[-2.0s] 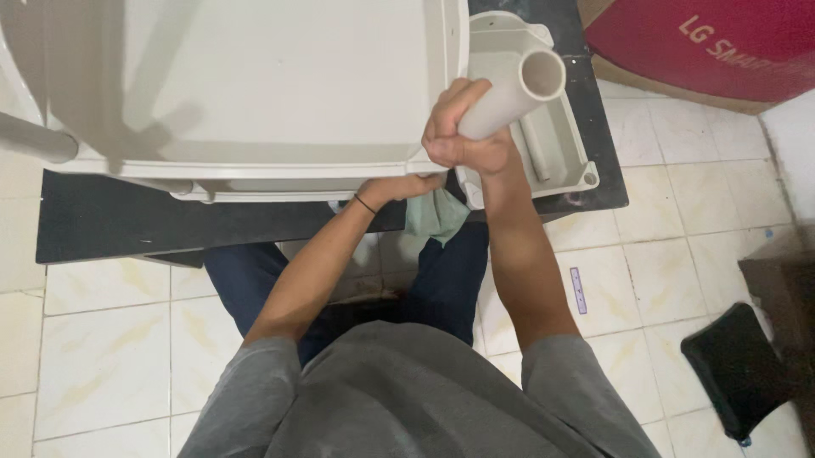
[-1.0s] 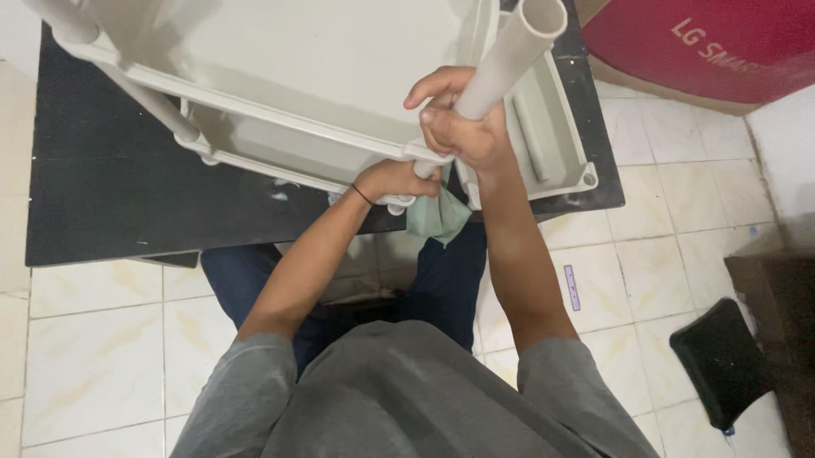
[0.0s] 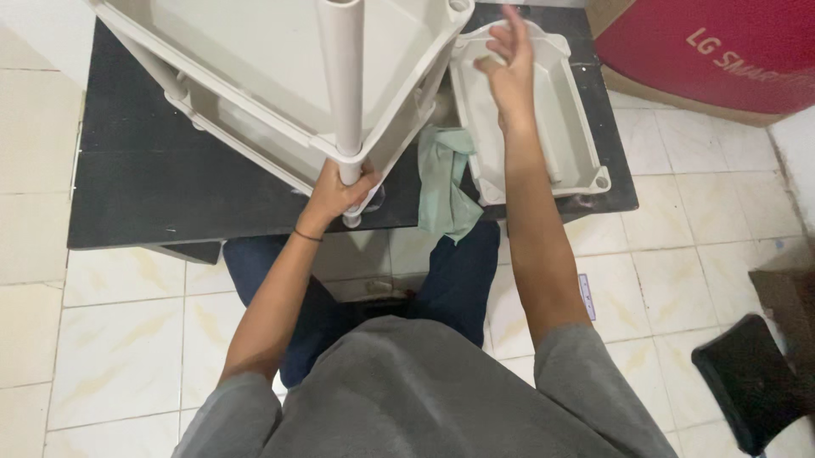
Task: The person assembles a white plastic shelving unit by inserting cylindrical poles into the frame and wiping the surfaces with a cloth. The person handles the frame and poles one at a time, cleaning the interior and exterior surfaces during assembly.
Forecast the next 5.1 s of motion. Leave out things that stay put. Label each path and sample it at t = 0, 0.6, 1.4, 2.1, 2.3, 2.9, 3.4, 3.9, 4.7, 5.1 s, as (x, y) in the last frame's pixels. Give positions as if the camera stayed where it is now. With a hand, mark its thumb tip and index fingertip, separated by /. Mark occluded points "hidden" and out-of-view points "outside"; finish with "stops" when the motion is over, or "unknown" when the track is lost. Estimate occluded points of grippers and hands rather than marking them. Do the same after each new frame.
white plastic shelving unit: (299, 76) (319, 70) (288, 97) (288, 82) stops
light green cloth: (446, 184) (446, 184) (435, 191) (435, 153) (426, 136) (426, 136) (426, 136) (426, 136) (426, 136) (428, 156)
white plastic pole: (546, 142) (546, 142) (546, 142) (546, 142) (546, 142) (538, 132) (536, 80) (487, 40) (427, 37) (440, 70)
left hand: (379, 177)/(368, 180) (283, 136)/(276, 148) (227, 154)/(206, 153) (432, 205)/(429, 185) (482, 192)/(475, 143) (526, 172)/(520, 129) (509, 162)/(492, 116) (404, 178)/(409, 174) (387, 181)/(389, 180) (393, 167)/(415, 145)
right hand: (477, 64)/(501, 16) (412, 111)/(416, 99) (429, 202)/(433, 153) (450, 144)/(449, 125) (497, 144)/(503, 123) (517, 180)/(515, 170) (502, 144)/(519, 105) (455, 133)/(484, 55) (415, 109)/(445, 31) (434, 164)/(437, 96)

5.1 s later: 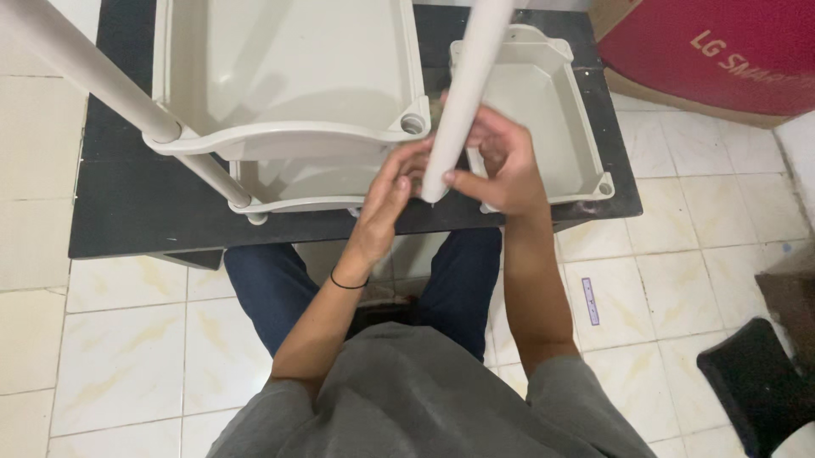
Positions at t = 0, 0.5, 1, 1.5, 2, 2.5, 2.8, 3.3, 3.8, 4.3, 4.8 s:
light green cloth: (435, 156) (435, 175) (460, 222) (458, 177) (449, 187) (455, 197) (444, 221) (440, 262) (435, 286) (459, 197) (497, 143)
white plastic pole: (466, 89) (414, 99) (473, 125) (551, 160) (503, 156) (486, 162) (438, 194) (445, 211) (444, 219) (447, 208) (530, 142)
left hand: (404, 176)/(426, 151) (379, 167)/(425, 165) (419, 174)/(447, 209) (472, 208)/(466, 234) (449, 230)/(454, 228) (431, 239)/(441, 220) (454, 156)/(453, 177) (457, 129)/(442, 173) (443, 148)/(418, 185) (439, 156)/(447, 186) (475, 196)/(463, 167)
right hand: (446, 171)/(450, 101) (432, 174)/(437, 146) (502, 201)/(500, 187) (485, 200)/(529, 171) (480, 164)/(496, 127) (458, 191)/(464, 172) (435, 221)/(439, 199) (438, 249)/(427, 218) (435, 261)/(429, 237) (440, 210)/(448, 189) (520, 163)/(528, 137)

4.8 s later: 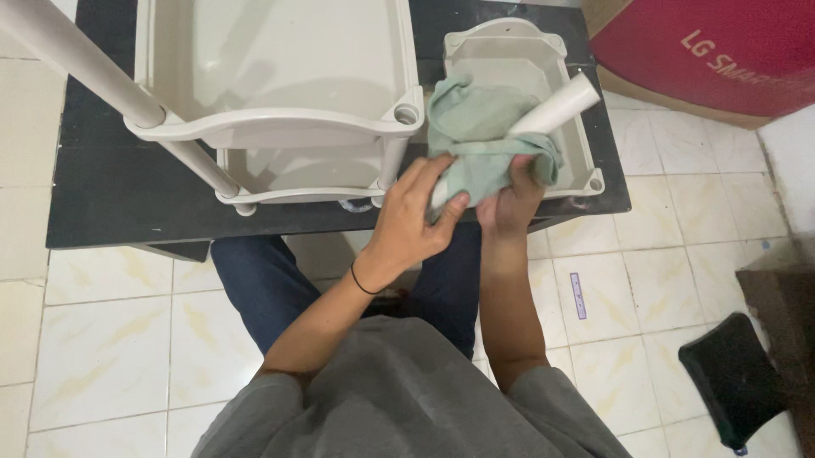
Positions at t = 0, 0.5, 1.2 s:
light green cloth: (486, 137) (514, 177) (489, 144)
white plastic pole: (520, 136) (504, 190) (438, 163)
left hand: (463, 189)/(452, 160) (467, 260)/(449, 248) (393, 217)/(383, 213)
right hand: (510, 157)/(517, 132) (561, 154)/(550, 139) (502, 117)/(512, 104)

